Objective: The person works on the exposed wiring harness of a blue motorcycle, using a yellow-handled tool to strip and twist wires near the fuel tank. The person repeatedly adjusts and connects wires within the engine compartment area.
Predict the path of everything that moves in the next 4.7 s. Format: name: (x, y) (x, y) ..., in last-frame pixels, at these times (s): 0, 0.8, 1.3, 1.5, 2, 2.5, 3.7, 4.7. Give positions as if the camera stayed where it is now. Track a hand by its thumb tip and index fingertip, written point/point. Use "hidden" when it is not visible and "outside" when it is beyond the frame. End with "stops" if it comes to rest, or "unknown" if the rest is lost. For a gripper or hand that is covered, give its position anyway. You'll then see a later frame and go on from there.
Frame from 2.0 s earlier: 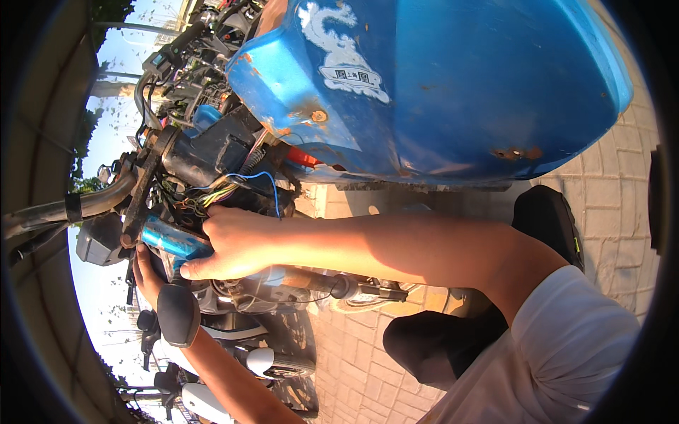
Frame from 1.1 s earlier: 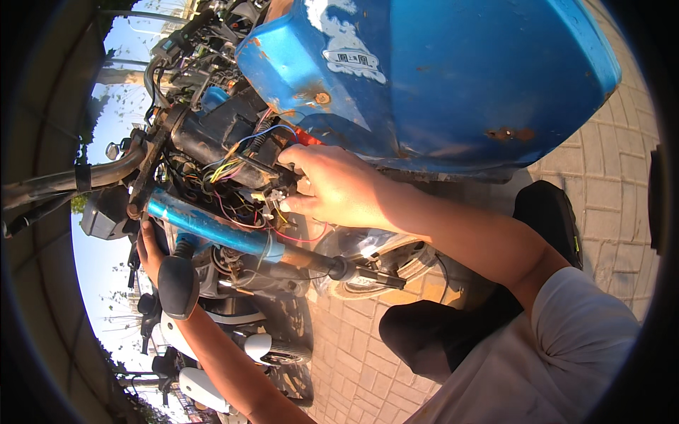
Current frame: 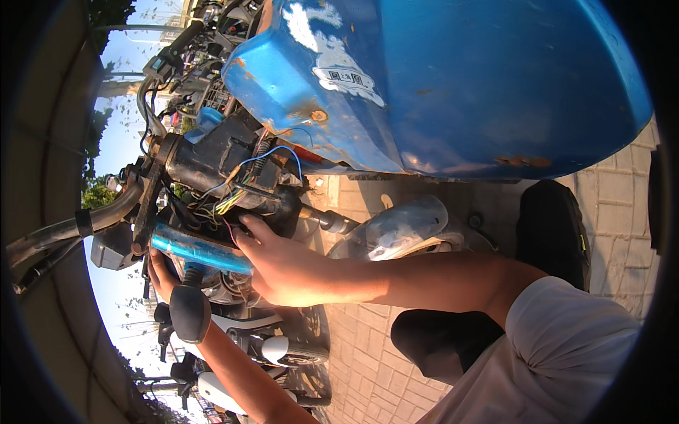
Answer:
right hand: (257, 277)/(241, 233) (215, 273)/(203, 209) (244, 279)/(225, 227) (230, 281)/(219, 232) (236, 286)/(232, 236) (228, 285)/(225, 234) (214, 287)/(231, 254) (269, 247)/(257, 223)

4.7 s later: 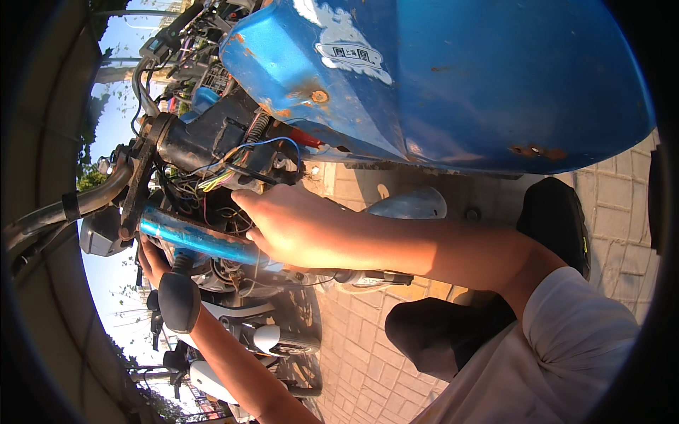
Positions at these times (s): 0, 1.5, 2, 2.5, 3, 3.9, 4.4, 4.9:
bundle of multicolored wires: (215, 181) (217, 177) (214, 178) (216, 180) (217, 181) (227, 178) (239, 157) (225, 165)
left hand: (162, 245)/(145, 235) (168, 248)/(147, 237) (166, 254)/(145, 240) (165, 260)/(145, 242) (162, 256)/(146, 240) (164, 242)/(150, 232) (160, 229)/(151, 225) (154, 232)/(150, 226)
right hand: (262, 234)/(250, 209) (216, 222)/(222, 217) (220, 229)/(199, 213) (250, 234)/(230, 218) (226, 236)/(230, 227) (237, 225)/(239, 219) (243, 199)/(242, 197) (236, 209)/(236, 207)

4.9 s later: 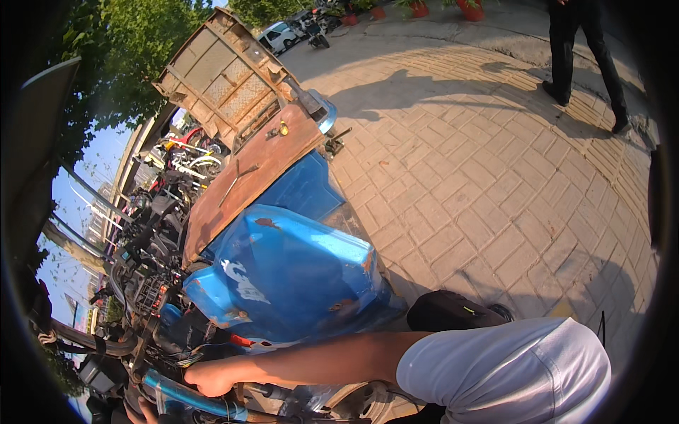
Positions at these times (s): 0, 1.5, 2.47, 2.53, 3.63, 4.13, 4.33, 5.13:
left hand: (138, 394)/(128, 393) (145, 413)/(125, 403) (146, 414)/(124, 404) (147, 414)/(124, 404) (146, 412)/(127, 402) (142, 411)/(125, 403) (147, 412)/(125, 403) (137, 401)/(127, 399)
right hand: (202, 387)/(201, 388) (175, 388)/(193, 388) (170, 401)/(174, 372) (168, 399)/(171, 373) (172, 401)/(168, 389) (169, 391)/(158, 378) (163, 383)/(160, 379) (174, 379)/(174, 380)

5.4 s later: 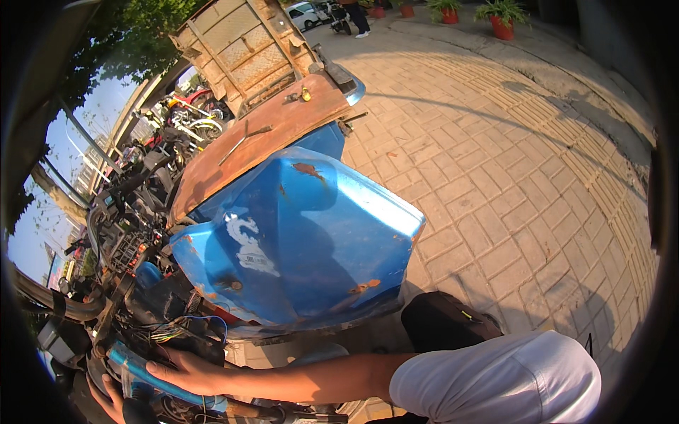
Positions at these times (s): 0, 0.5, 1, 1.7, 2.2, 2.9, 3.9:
left hand: (102, 374)/(91, 371) (105, 378)/(87, 374) (106, 386)/(86, 371) (109, 392)/(88, 372) (105, 390)/(87, 372) (110, 396)/(87, 374) (99, 371)/(89, 371)
right hand: (146, 362)/(145, 354) (144, 360)/(151, 376) (162, 397)/(160, 347) (135, 387)/(139, 350) (175, 382)/(179, 368) (130, 362)/(143, 355) (195, 380)/(192, 373)

